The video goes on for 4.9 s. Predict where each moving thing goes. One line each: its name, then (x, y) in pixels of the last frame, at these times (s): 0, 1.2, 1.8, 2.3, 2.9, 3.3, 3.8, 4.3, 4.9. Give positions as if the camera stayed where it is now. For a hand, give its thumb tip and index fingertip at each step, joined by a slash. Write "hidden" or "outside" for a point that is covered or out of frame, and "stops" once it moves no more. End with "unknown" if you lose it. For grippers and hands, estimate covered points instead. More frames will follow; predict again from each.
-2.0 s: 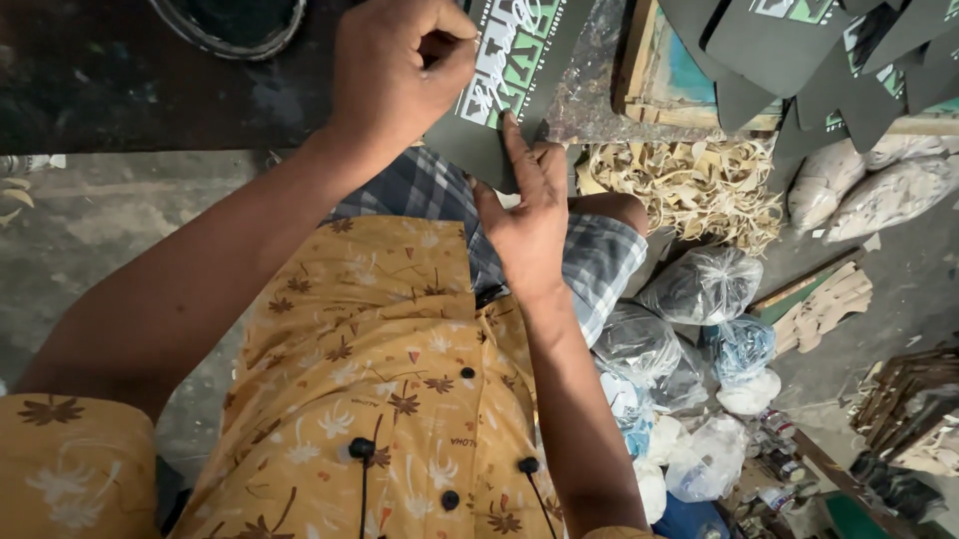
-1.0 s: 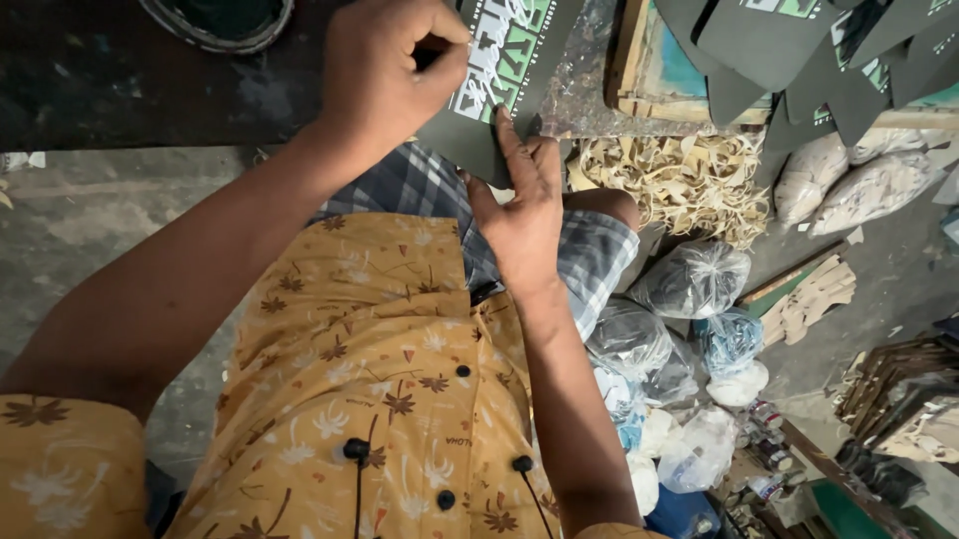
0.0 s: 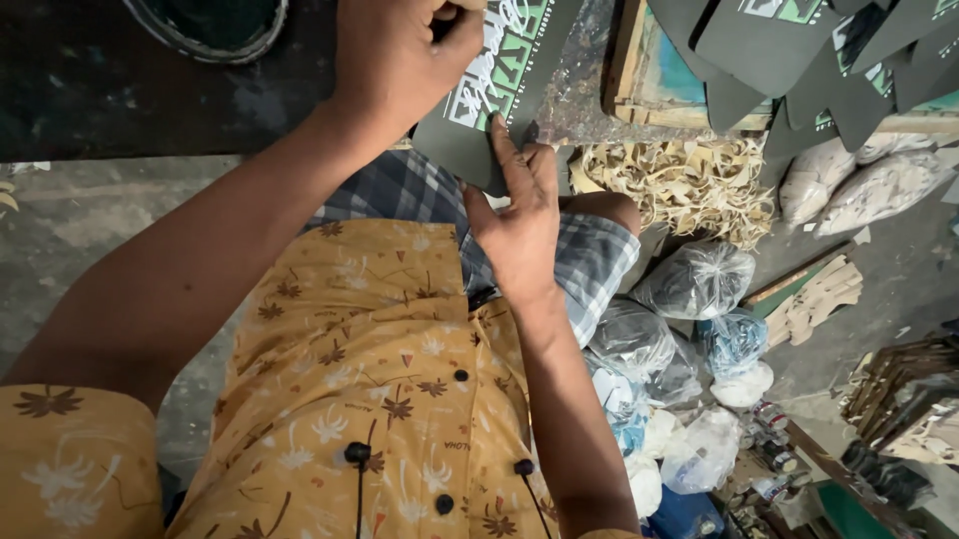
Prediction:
left hand: (477, 3)/(467, 11) (142, 21)/(135, 17) outside outside outside outside/(490, 2) (461, 79)/(447, 79) (459, 80)/(446, 88) (458, 83)/(446, 88)
right hand: (468, 193)/(497, 117) (464, 191)/(484, 132) (468, 186)/(491, 122) (473, 189)/(504, 115) (474, 193)/(506, 116) (474, 192)/(505, 115) (461, 185)/(498, 111) stops

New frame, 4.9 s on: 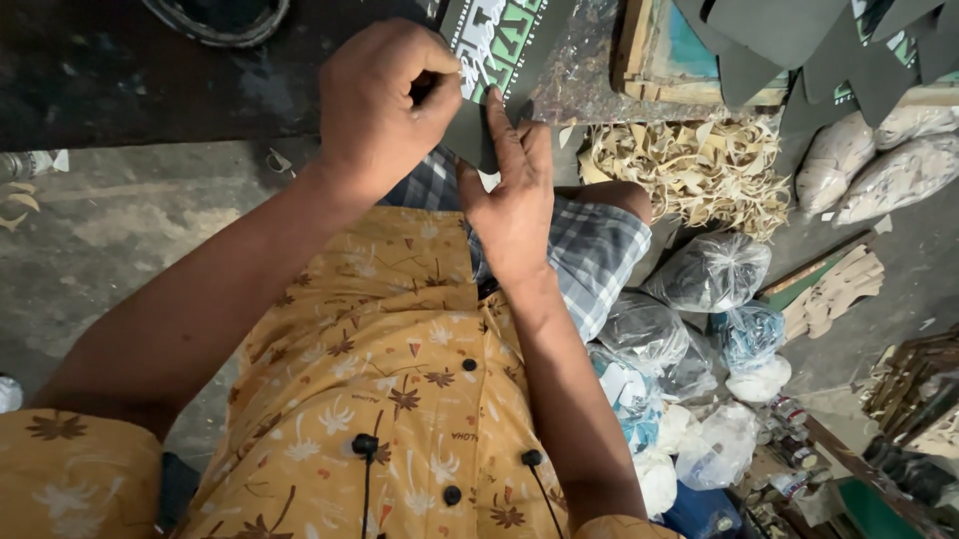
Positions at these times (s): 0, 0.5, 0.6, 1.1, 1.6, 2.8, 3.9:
thin touch-up stick: (460, 72) (412, 57) (378, 48) outside (448, 62) (457, 57) (455, 54)
left hand: (456, 64)/(443, 69) (400, 62)/(386, 56) (320, 40)/(306, 39) (198, 7)/(182, 4) (447, 60)/(429, 65) (451, 59)/(439, 62) (443, 48)/(433, 60)

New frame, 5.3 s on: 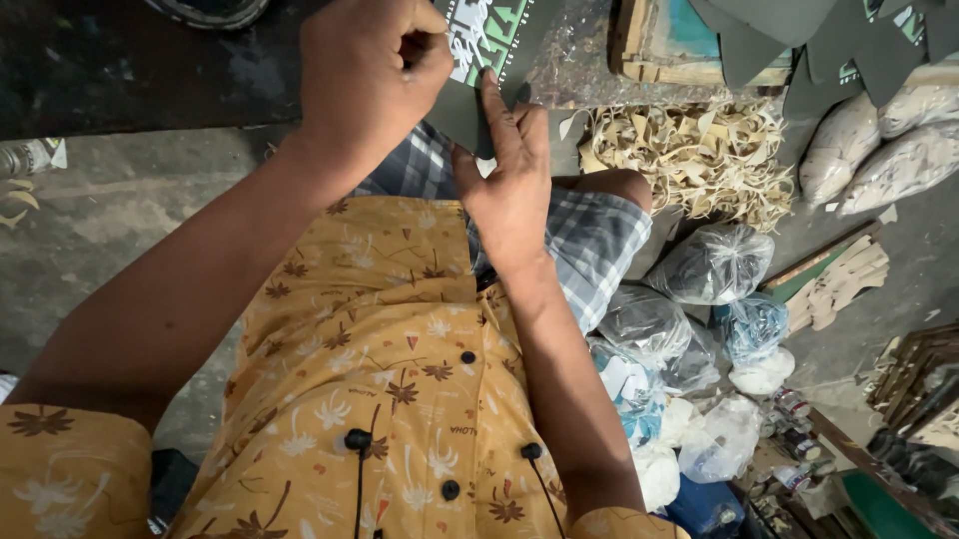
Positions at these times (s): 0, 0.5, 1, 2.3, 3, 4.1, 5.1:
dark green panel with white and green logo: (489, 21) (486, 15) (486, 16) (494, 21) (486, 23) (503, 6) (495, 20)
right hand: (462, 154)/(492, 74) (461, 162)/(482, 86) (462, 156)/(482, 87) (466, 151)/(497, 71) (466, 149)/(498, 77) (482, 133)/(513, 135) (505, 136)/(539, 127)

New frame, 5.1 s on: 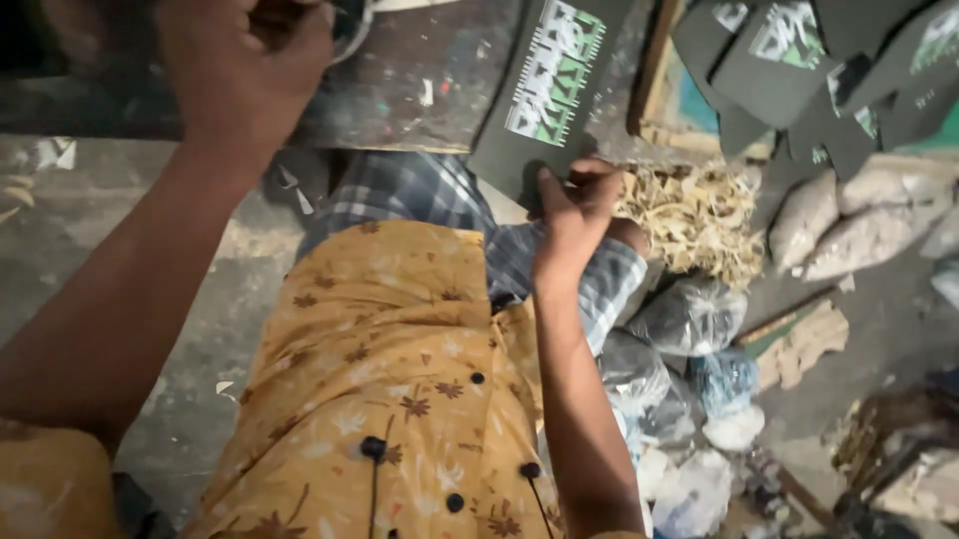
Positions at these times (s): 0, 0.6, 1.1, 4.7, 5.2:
dark green panel with white and green logo: (554, 73) (564, 82) (562, 87) (572, 87) (571, 87)
left hand: (327, 30)/(317, 22) (537, 60)/(533, 54) (537, 62)/(536, 61) (591, 25)/(554, 50) unknown

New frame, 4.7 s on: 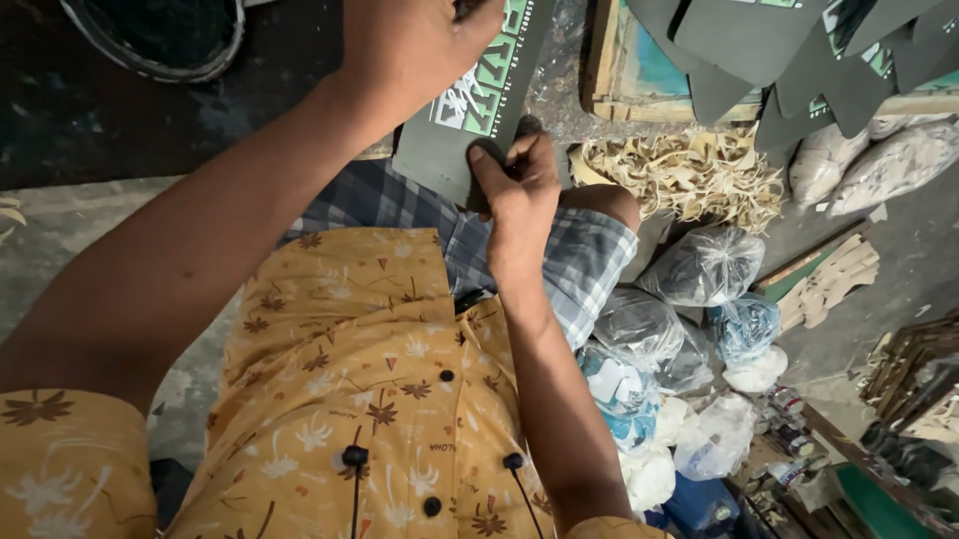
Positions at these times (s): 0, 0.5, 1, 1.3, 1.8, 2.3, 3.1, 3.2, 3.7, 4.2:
dark green panel with white and green logo: (482, 63) (481, 62) (474, 65) (478, 79) (480, 93) (435, 94) (444, 99) stops
thin touch-up stick: hidden hidden hidden hidden hidden (378, 133) (399, 136) stops
right hand: (479, 148)/(504, 161) (477, 150)/(503, 162) (482, 166)/(507, 172) (496, 165)/(508, 168) (500, 161)/(506, 173) (447, 155)/(465, 176) (448, 157)/(474, 175) stops

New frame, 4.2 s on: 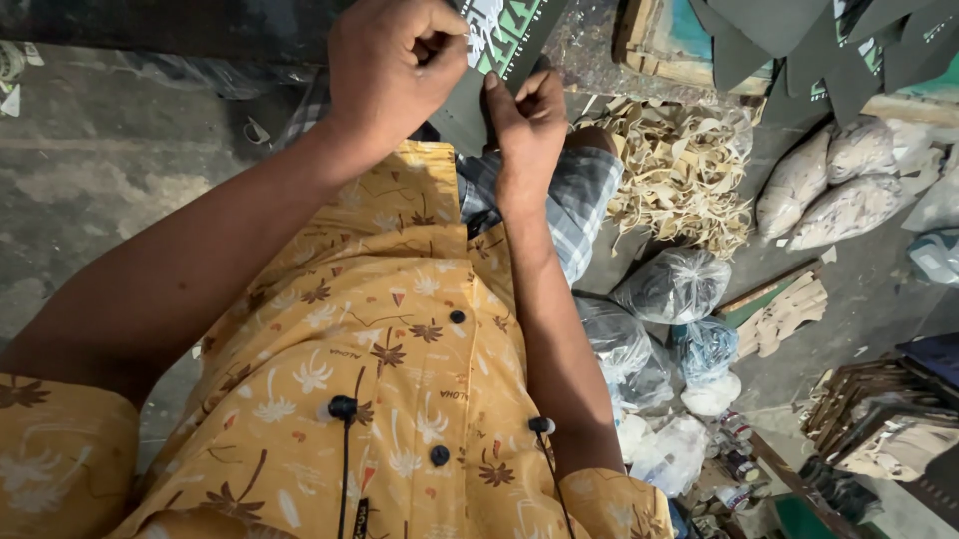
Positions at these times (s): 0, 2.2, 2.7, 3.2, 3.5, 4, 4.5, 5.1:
thin touch-up stick: (468, 34) hidden (476, 33) (475, 39) (472, 31) (472, 32) (466, 13) (472, 12)
left hand: (463, 29)/(453, 33) outside (472, 31)/(462, 25) (469, 36)/(458, 36) (463, 32)/(457, 28) (463, 32)/(456, 30) (456, 7)/(450, 18) (460, 12)/(458, 22)

